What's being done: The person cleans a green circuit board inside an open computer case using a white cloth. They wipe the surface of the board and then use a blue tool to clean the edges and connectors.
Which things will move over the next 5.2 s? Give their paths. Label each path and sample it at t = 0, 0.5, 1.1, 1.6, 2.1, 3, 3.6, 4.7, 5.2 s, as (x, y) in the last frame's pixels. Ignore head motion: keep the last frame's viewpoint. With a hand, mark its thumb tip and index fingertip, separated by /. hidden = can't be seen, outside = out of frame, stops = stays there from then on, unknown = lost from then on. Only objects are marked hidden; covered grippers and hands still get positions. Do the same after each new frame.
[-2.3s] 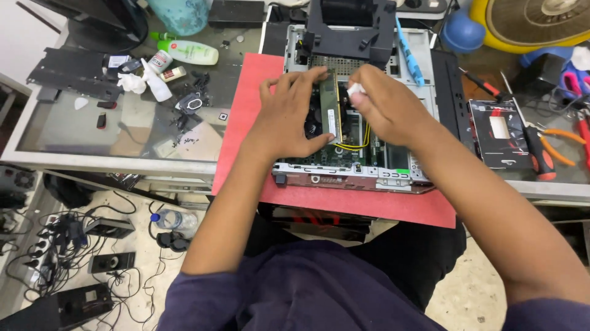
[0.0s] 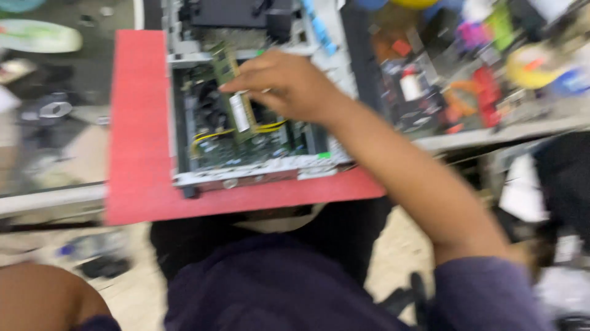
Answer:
green RAM circuit board: (233, 90) (220, 110) (227, 100) (224, 101) (221, 102) (216, 109) (212, 108) stops
crumpled white cloth: hidden hidden hidden (246, 98) (249, 93) (331, 21) (309, 97) (314, 82) hidden
blue toothbrush: (317, 26) (317, 26) (317, 26) (317, 26) (317, 26) (310, 7) (284, 97) (269, 91) (263, 93)
right hand: (242, 91)/(223, 89) (225, 101)/(210, 107) (238, 101)/(214, 86) (242, 104)/(216, 94) (252, 99)/(220, 86) (325, 29)/(331, 22) (297, 108)/(299, 95) (290, 93)/(279, 86) (300, 83)/(271, 90)

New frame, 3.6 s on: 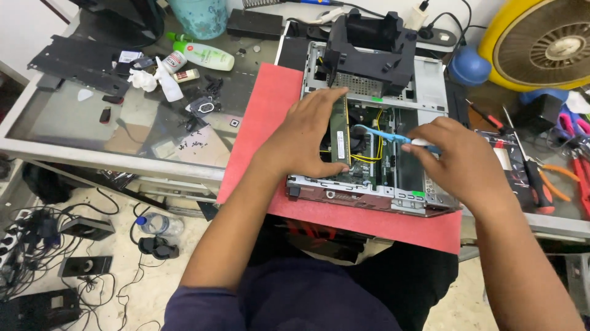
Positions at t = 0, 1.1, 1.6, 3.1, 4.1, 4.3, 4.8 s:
crumpled white cloth: (420, 143) (432, 131) hidden hidden hidden hidden (443, 122)
blue toothbrush: (396, 138) (388, 130) (388, 128) (376, 146) (399, 124) (396, 139) (404, 124)
right hand: (407, 149)/(410, 139) (406, 136)/(399, 127) (423, 129)/(396, 129) (414, 150)/(394, 143) (419, 126)/(409, 119) (419, 140)/(402, 137) (428, 125)/(412, 122)

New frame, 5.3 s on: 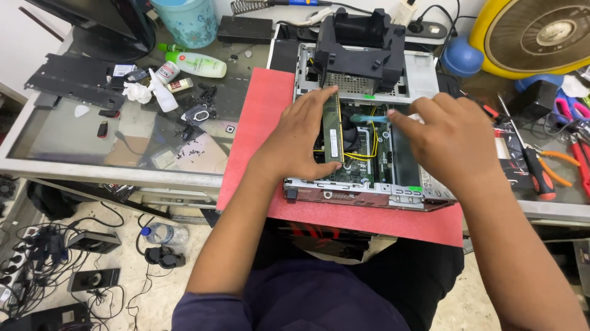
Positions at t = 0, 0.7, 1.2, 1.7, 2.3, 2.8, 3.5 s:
crumpled white cloth: (416, 118) (419, 125) (425, 107) (426, 118) (411, 137) (416, 146) (411, 146)
blue toothbrush: (383, 119) (379, 134) (387, 106) (387, 122) (379, 137) (381, 151) (379, 149)
right hand: (422, 124)/(391, 117) (411, 135)/(388, 129) (427, 103)/(399, 105) (419, 124)/(399, 118) (397, 144)/(381, 131) (403, 153)/(387, 145) (400, 151)/(385, 143)

